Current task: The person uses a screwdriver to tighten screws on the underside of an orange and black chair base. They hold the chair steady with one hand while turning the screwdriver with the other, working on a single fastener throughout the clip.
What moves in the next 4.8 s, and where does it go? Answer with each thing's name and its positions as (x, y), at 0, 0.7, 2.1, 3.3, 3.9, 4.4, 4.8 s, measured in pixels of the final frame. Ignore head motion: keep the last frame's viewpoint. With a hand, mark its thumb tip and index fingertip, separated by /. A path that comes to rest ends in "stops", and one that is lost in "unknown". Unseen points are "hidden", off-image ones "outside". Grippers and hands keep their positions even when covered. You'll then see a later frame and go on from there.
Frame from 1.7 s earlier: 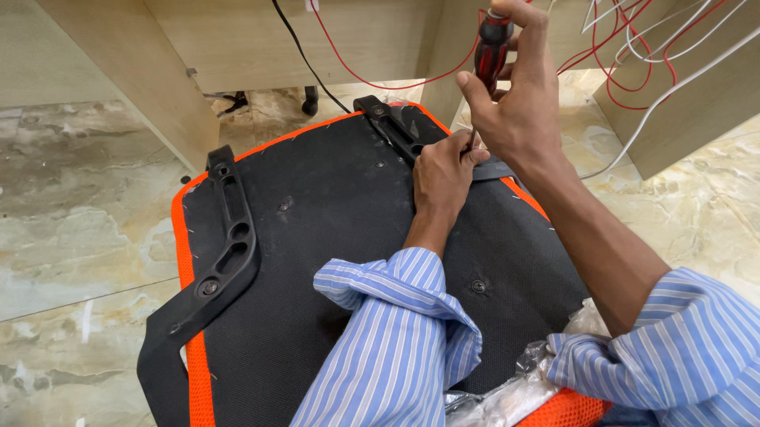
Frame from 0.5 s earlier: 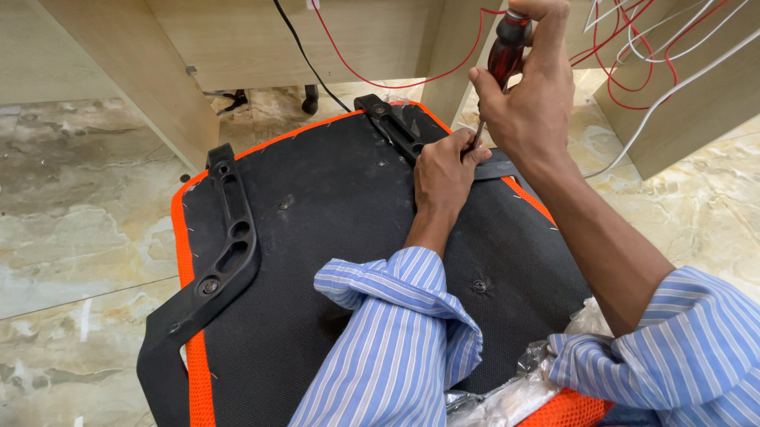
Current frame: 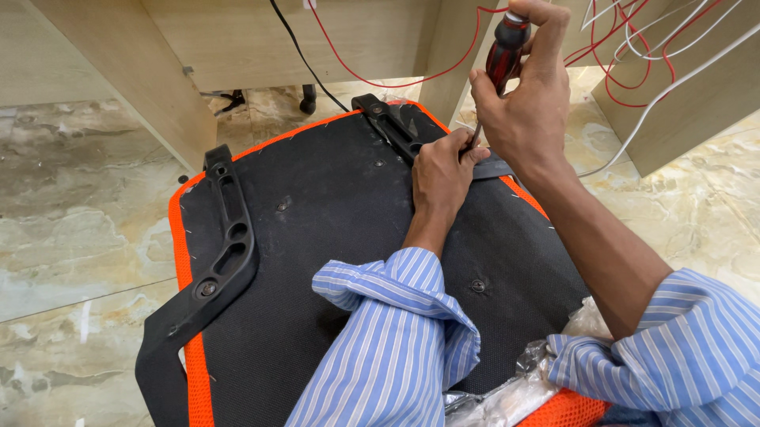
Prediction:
red and black screwdriver: (498, 71) (499, 73) (496, 70) (512, 81) (487, 77) (473, 74) (492, 65)
right hand: (482, 73)/(518, 23) (483, 74)/(520, 26) (473, 79)/(507, 20) (489, 86)/(542, 28) (466, 84)/(506, 16) (446, 88)/(487, 2) (466, 81)/outside

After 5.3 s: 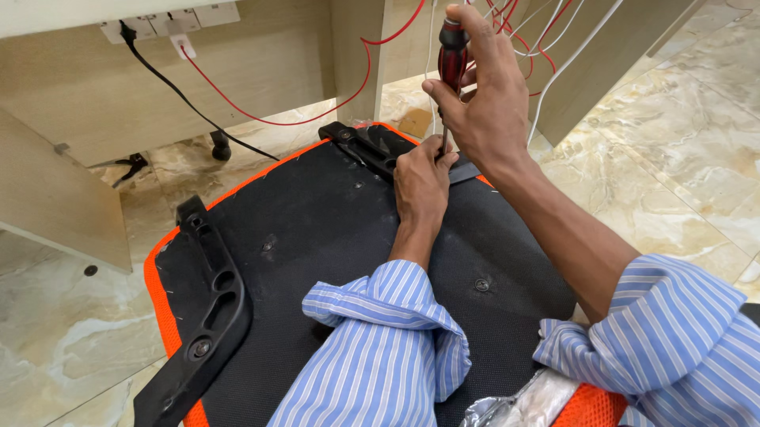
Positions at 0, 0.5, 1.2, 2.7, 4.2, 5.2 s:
red and black screwdriver: (450, 76) (449, 88) (468, 81) (473, 98) (443, 82) (470, 81)
right hand: (427, 86)/(455, 10) (433, 98)/(456, 22) (452, 95)/(492, 25) (455, 101)/(499, 53) (425, 92)/(437, 16) (449, 90)/(493, 14)

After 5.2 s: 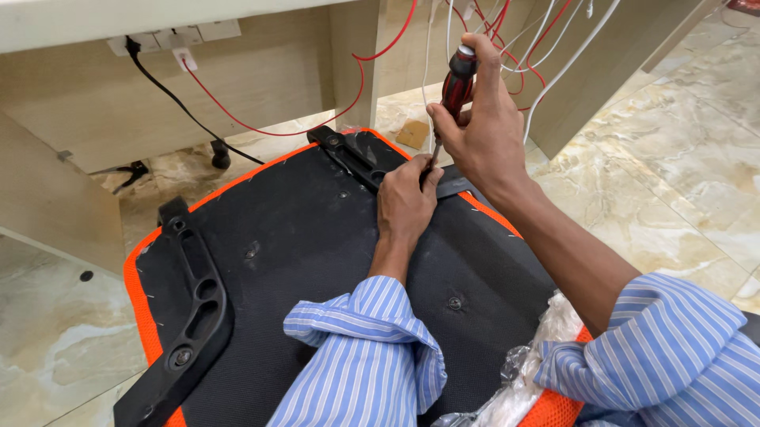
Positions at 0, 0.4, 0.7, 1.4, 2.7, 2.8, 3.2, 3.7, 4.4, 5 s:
red and black screwdriver: (452, 98) (450, 104) (451, 99) (452, 101) (423, 94) (429, 99) (439, 95) (436, 97) (445, 99) (434, 100)
right hand: (433, 107)/(473, 35) (431, 110)/(473, 41) (431, 108)/(474, 42) (433, 111)/(480, 41) (410, 99)/(424, 39) (402, 104)/(436, 45) (425, 107)/(454, 46) (414, 105)/(454, 45) (432, 108)/(465, 50) (418, 108)/(445, 44)

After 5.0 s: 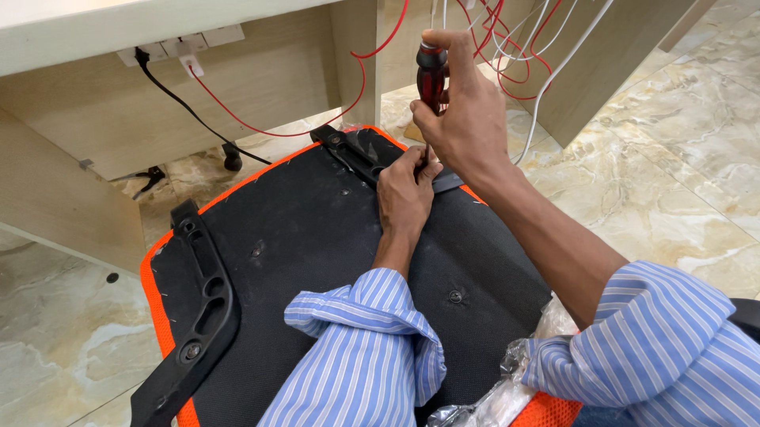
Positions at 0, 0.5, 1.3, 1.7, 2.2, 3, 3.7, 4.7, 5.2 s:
red and black screwdriver: (430, 94) (430, 89) (435, 95) (438, 92) (446, 89) (436, 87) (448, 87) (435, 90) (441, 92)
right hand: (415, 102)/(437, 38) (407, 88)/(431, 36) (409, 99)/(444, 54) (412, 92)/(451, 52) (421, 88)/(455, 45) (422, 91)/(447, 36) (436, 87)/(469, 34) (416, 76)/(446, 39) (408, 81)/(455, 50)

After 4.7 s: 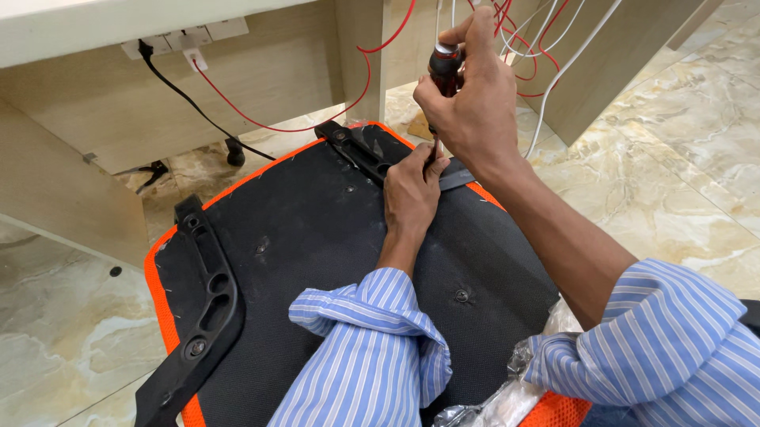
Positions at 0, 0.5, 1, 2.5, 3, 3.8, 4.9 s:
red and black screwdriver: (443, 89) (449, 91) (447, 88) (448, 95) (440, 93) (451, 87) (411, 92)
right hand: (423, 74)/(456, 37) (415, 80)/(464, 48) (432, 82)/(448, 42) (428, 78)/(465, 62) (413, 103)/(447, 49) (419, 98)/(462, 32) (395, 105)/(397, 33)

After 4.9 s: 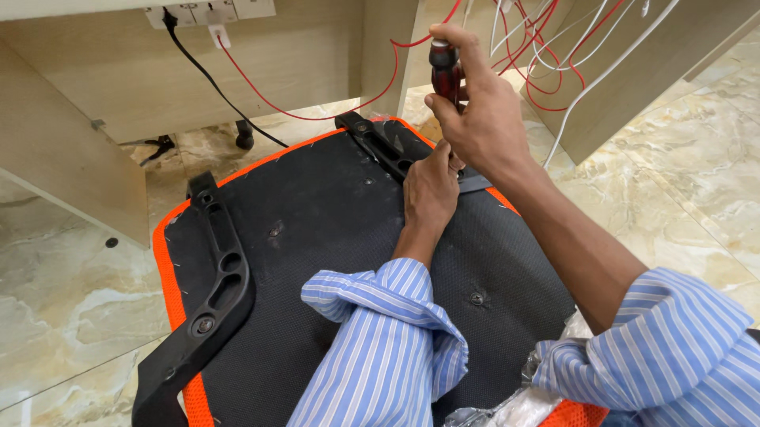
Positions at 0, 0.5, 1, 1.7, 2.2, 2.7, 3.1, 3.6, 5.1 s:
red and black screwdriver: (446, 90) (475, 89) (472, 87) (476, 88) (483, 83) (483, 87) (486, 93) (474, 91) (473, 88)
left hand: (466, 150)/(452, 154) (472, 153)/(461, 156) (466, 144)/(463, 140) (456, 153)/(464, 143) (479, 151)/(460, 145) (470, 150)/(459, 143) (475, 154)/(459, 149) (474, 156)/(458, 155) (479, 153)/(464, 147)
right hand: (428, 101)/(442, 31) (446, 93)/(496, 42) (451, 92)/(493, 46) (448, 84)/(493, 45) (459, 75)/(494, 40) (456, 79)/(494, 41) (466, 76)/(510, 49) (450, 78)/(487, 61) (459, 85)/(489, 52)

